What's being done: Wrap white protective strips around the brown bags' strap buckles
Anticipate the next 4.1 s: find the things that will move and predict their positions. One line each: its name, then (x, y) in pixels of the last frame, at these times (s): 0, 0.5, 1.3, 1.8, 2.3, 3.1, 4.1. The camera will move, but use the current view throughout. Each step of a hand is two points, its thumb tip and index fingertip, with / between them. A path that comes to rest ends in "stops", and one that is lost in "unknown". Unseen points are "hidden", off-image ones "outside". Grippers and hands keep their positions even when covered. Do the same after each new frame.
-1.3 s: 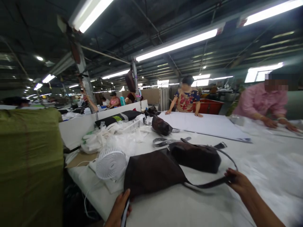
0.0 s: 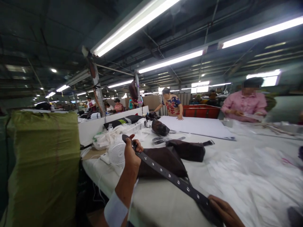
brown bag with black eyelet strap: (160, 163) (157, 165) (163, 161) (169, 163) (167, 164) (169, 166) (156, 162)
left hand: (128, 137)/(133, 136) outside/(229, 225) (201, 203)/(200, 202) (200, 207)/(195, 206) (199, 207)/(195, 206) (199, 208)/(194, 205) (193, 194)/(193, 194)

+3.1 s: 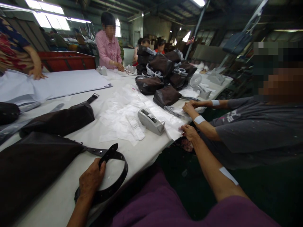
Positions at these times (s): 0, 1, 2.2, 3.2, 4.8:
brown bag with black eyelet strap: (38, 169) outside outside outside outside
long translucent plastic sleeve: (173, 123) (156, 109) (98, 175) (101, 182) (105, 127)
left hand: (104, 162)/(101, 163) (93, 160)/(94, 160) (90, 178)/(87, 180) (88, 180)/(92, 185) (63, 110)/(65, 108)
right hand: (181, 126)/(184, 129) (163, 108)/(163, 109) (85, 178)/(90, 182) (94, 177)/(102, 179) (102, 131)/(102, 132)

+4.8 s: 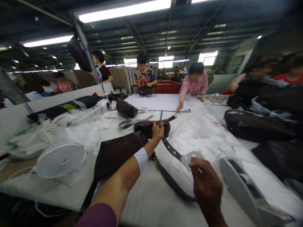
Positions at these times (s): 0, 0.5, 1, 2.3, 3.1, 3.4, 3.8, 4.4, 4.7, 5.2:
brown bag with black eyelet strap: (118, 153) (127, 147) (139, 145) (124, 167) (125, 166) (126, 165) (128, 167) (127, 164) (129, 167) (126, 161)
long translucent plastic sleeve: (189, 161) (177, 159) (188, 165) (173, 203) (173, 194) (187, 197) (209, 165) (248, 148) (219, 164) (223, 171)
left hand: (162, 127)/(162, 125) (153, 121)/(152, 120) (168, 125)/(168, 117) (167, 226)/(169, 196) (169, 211)/(166, 191) (177, 219)/(173, 194) (183, 214)/(181, 218) (202, 207)/(198, 208) (211, 197)/(206, 189) (184, 191)/(180, 193)
right hand: (191, 167)/(189, 167) (179, 159)/(178, 165) (194, 165)/(192, 167) (179, 213)/(174, 212) (184, 224)/(183, 219) (183, 195)/(176, 193) (197, 167)/(190, 173) (222, 166)/(208, 166) (210, 172)/(197, 170) (213, 166)/(204, 164)

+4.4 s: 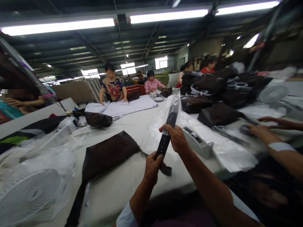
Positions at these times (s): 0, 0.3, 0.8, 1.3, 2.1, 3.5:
long translucent plastic sleeve: (173, 110) (167, 126) (172, 130) (169, 135) (165, 139) (165, 147)
left hand: (165, 154)/(165, 159) (167, 146)/(166, 145) (156, 153)/(155, 157) (153, 167)/(152, 170) (152, 172)/(153, 172) (161, 178)/(163, 175)
right hand: (165, 125)/(161, 129) (163, 133)/(158, 136) (166, 129)/(163, 132) (161, 141)/(157, 144) (156, 142)/(152, 144) (171, 160)/(168, 161)

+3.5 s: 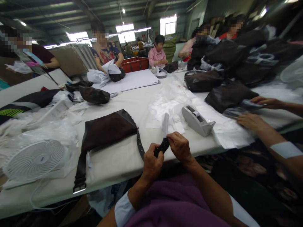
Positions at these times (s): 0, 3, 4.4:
long translucent plastic sleeve: (165, 124) (147, 106) (172, 107)
left hand: (159, 152)/(161, 149) (146, 118)/(146, 118) (143, 129)/(144, 131)
right hand: (170, 136)/(166, 137) (162, 93)/(162, 93) (166, 105)/(166, 107)

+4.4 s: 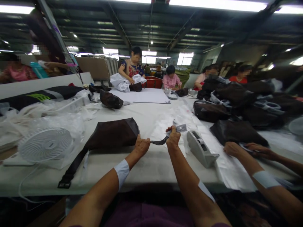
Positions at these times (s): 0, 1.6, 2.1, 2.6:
brown bag with black eyelet strap: (115, 134) hidden hidden (133, 136)
long translucent plastic sleeve: (179, 129) hidden hidden (177, 135)

